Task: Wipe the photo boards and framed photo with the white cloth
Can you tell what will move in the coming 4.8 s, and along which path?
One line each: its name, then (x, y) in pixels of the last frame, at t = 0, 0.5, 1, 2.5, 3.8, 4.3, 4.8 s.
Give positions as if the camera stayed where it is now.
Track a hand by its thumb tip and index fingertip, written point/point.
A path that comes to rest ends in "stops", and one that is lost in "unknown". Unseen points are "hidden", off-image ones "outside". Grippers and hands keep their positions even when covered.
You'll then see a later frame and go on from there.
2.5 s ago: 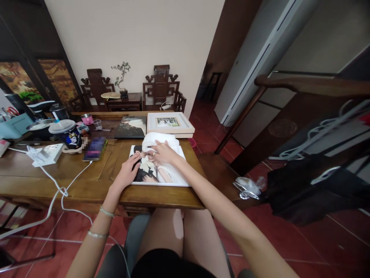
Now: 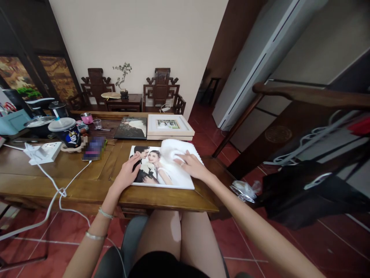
white cloth: (179, 157) (176, 155) (181, 168) (174, 153) (168, 148) (170, 181) (160, 145)
right hand: (175, 159)/(171, 161) (175, 155)/(173, 161) (179, 184)/(175, 185) (170, 157)/(166, 158) (160, 152)/(156, 152) (170, 203)/(163, 205) (154, 152)/(147, 153)

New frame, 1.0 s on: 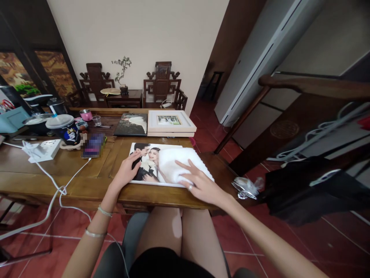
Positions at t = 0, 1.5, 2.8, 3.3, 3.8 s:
white cloth: (181, 165) (174, 150) (168, 144) (170, 179) (160, 142)
right hand: (179, 181)/(175, 182) (170, 154)/(166, 155) (159, 149)/(156, 149) (170, 201)/(163, 203) (153, 149)/(147, 150)

